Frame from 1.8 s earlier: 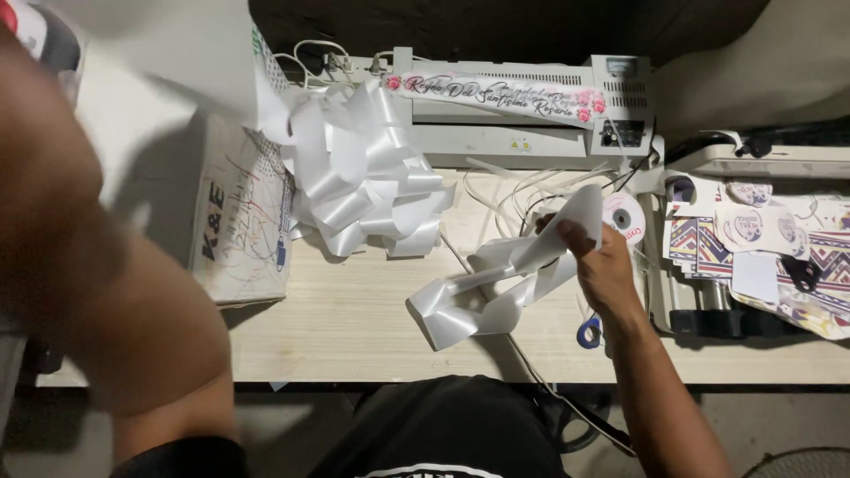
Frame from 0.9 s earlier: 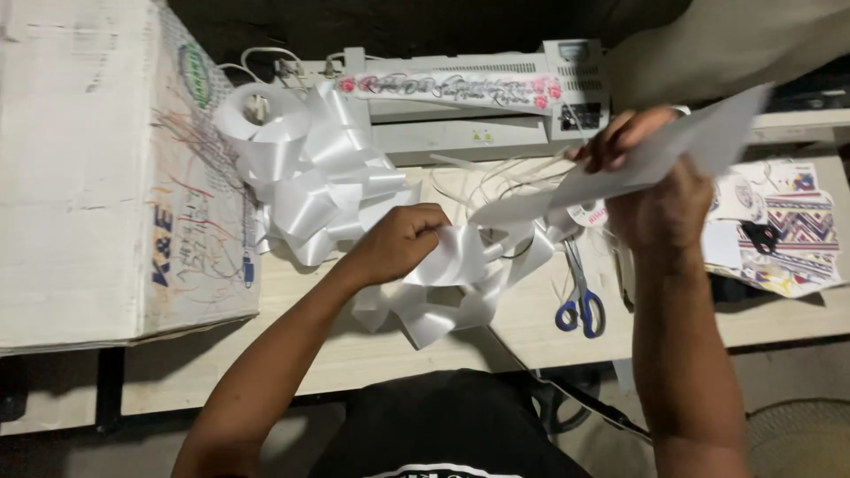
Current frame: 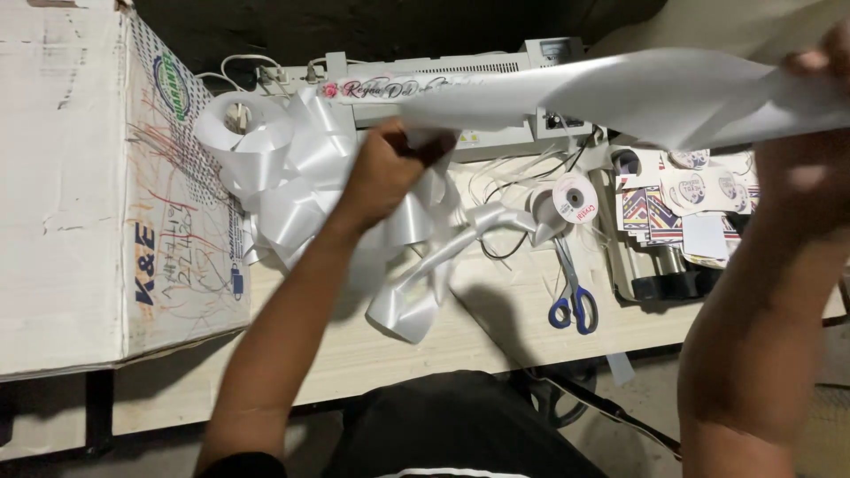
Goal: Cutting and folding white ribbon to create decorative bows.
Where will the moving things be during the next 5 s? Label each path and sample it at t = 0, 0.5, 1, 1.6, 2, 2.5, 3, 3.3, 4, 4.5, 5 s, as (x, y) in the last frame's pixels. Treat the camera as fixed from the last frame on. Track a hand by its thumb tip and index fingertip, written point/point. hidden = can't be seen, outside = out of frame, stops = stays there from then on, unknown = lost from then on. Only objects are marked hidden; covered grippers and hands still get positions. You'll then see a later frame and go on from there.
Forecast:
wide white satin ribbon strip: (584, 96) (490, 194) (497, 232) (507, 214) (440, 289) (480, 213) (540, 225) (486, 319) (465, 280) (477, 238) (484, 227)
left hand: (450, 152)/(449, 144) (438, 186)/(435, 191) (453, 253)/(448, 257) (412, 242)/(403, 228) (465, 252)/(458, 211) (320, 269)/(317, 253) (315, 329)/(342, 315) (502, 326)/(508, 304) (471, 227)/(463, 172) (487, 198)/(489, 189) (491, 177)/(497, 170)

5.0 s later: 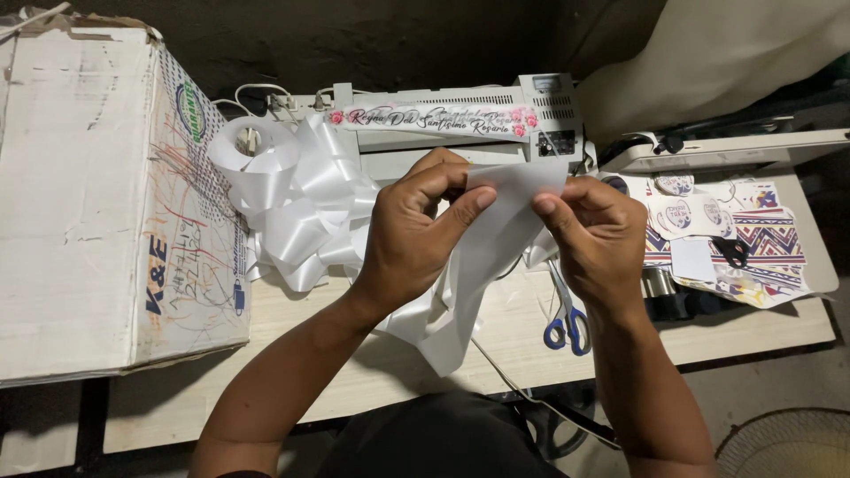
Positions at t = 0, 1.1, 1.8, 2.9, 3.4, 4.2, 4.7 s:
wide white satin ribbon strip: (485, 246) (436, 200) (449, 202) (442, 199) (407, 188) (331, 187) (482, 290)
left hand: (490, 199)/(497, 193) (399, 145)/(410, 156) (416, 134)/(427, 145) (396, 118)/(410, 124) (308, 88)/(315, 91) (132, 85)/(147, 83) (444, 265)/(433, 215)
right hand: (543, 202)/(540, 197) (501, 250)/(510, 210) (474, 246)/(476, 243) (477, 270)/(481, 270) (503, 286)/(503, 286) (525, 274)/(524, 278) (508, 281)/(505, 280)

